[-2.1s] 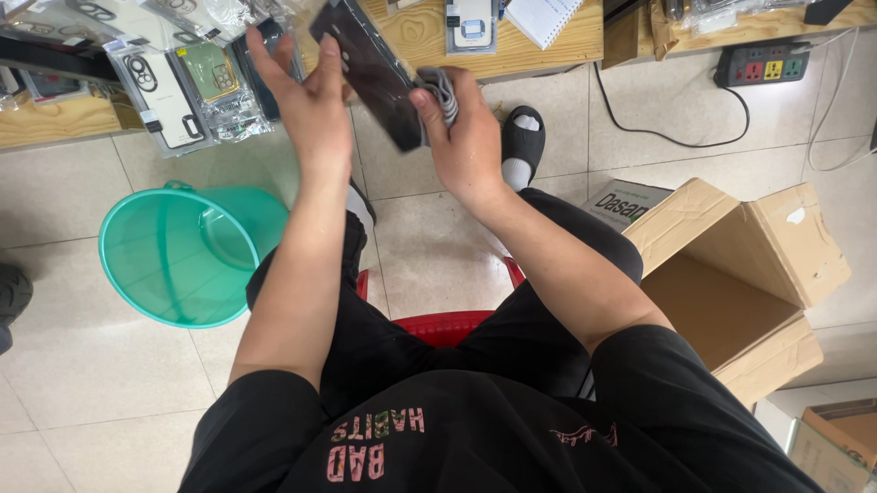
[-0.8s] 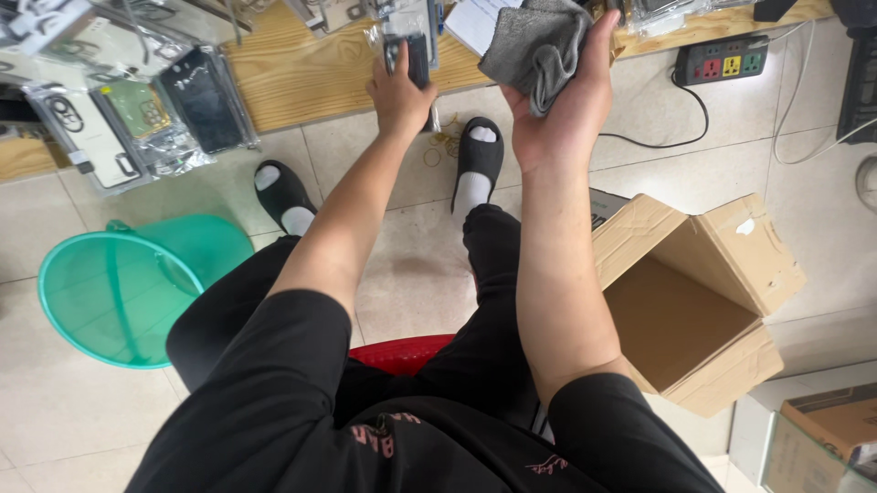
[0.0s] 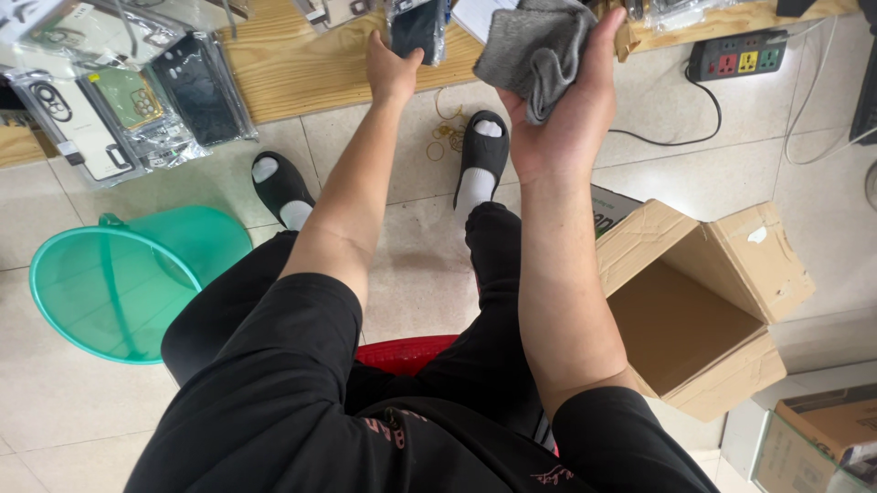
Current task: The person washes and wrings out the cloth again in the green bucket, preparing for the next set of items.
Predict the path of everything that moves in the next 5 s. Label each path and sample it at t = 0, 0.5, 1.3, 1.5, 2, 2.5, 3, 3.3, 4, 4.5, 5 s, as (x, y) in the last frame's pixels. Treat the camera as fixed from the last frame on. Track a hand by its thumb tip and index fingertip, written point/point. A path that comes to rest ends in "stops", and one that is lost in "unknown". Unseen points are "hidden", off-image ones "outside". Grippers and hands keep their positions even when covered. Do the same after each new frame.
gray cleaning cloth: (536, 55) (547, 58) (538, 72) (535, 74) (519, 81) (434, 82) (450, 92) (400, 107) (333, 154) (343, 166) (301, 205)
dark phone case in clear bag: (417, 27) (419, 35) (415, 66) (416, 68) (409, 79) stops
dark phone case in clear bag: (200, 90) (200, 90) (200, 90) (200, 90) (200, 90) (194, 88) (195, 94) (320, 117) (309, 99) (302, 100) (269, 92)
left hand: (425, 44)/(371, 28) (412, 43)/(402, 42) (440, 103)/(388, 73) (449, 92)/(390, 72) (327, 85)/(278, 94) (241, 110)/(157, 90) (259, 118)/(191, 110) (315, 128)/(279, 103) (255, 167)/(347, 99) (257, 171)/(351, 104) (238, 130)/(313, 76)
right hand: (620, 22)/(565, 8) (634, 23)/(581, 14) (617, 37)/(574, 24) (612, 38)/(573, 27) (589, 37)/(536, 22) (508, 37)/(429, 19) (511, 54)/(457, 33) (411, 87)/(407, 46) (296, 160)/(308, 79) (304, 156)/(327, 72) (270, 234)/(275, 152)

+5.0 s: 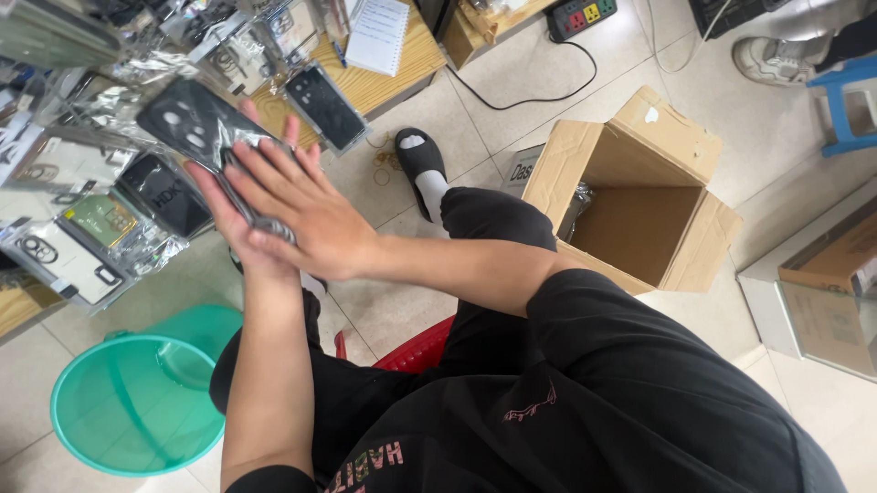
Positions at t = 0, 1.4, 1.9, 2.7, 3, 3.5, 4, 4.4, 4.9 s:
gray cleaning cloth: (260, 208) (296, 126) (282, 161) (311, 136) (320, 109) (338, 122) (329, 113) (301, 118) (276, 141)
dark phone case in clear bag: (208, 137) (266, 139) (234, 120) (254, 130) (257, 128) (229, 125) (242, 140) (264, 133) (284, 174)
left hand: (193, 170)/(238, 116) (230, 164)/(303, 114) (234, 167)/(277, 113) (265, 153)/(283, 121) (276, 149)/(277, 131) (240, 155)/(242, 153) (298, 151)/(292, 132) (305, 163)/(274, 154) (228, 174)/(293, 119)
right hand: (244, 241)/(225, 170) (268, 133)/(273, 70) (255, 168)/(252, 100) (295, 107)/(293, 138) (300, 83)/(320, 127) (359, 81)/(318, 109) (320, 85)/(322, 123) (324, 103)/(312, 116) (278, 185)/(276, 108)

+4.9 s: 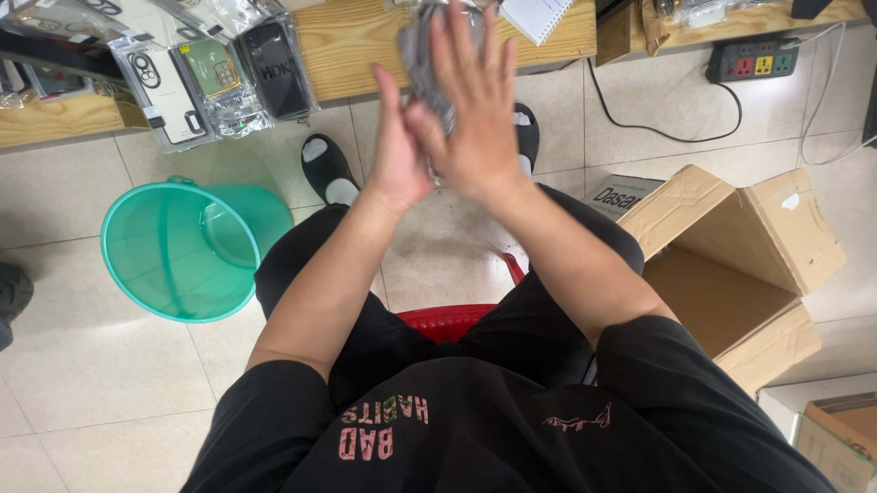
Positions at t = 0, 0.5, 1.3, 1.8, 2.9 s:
gray cleaning cloth: (428, 66) (389, 112) (468, 74) (531, 57) (479, 70)
dark phone case in clear bag: (428, 103) (418, 56) (467, 148) (437, 127) (418, 137)
left hand: (376, 80)/(455, 50) (325, 58)/(403, 23) (465, 129)/(468, 124) (431, 92)/(443, 57) (420, 71)/(424, 66)
right hand: (408, 111)/(444, 31) (383, 150)/(390, 78) (466, 57)/(460, 59) (551, 18)/(523, 61) (454, 79)/(455, 71)

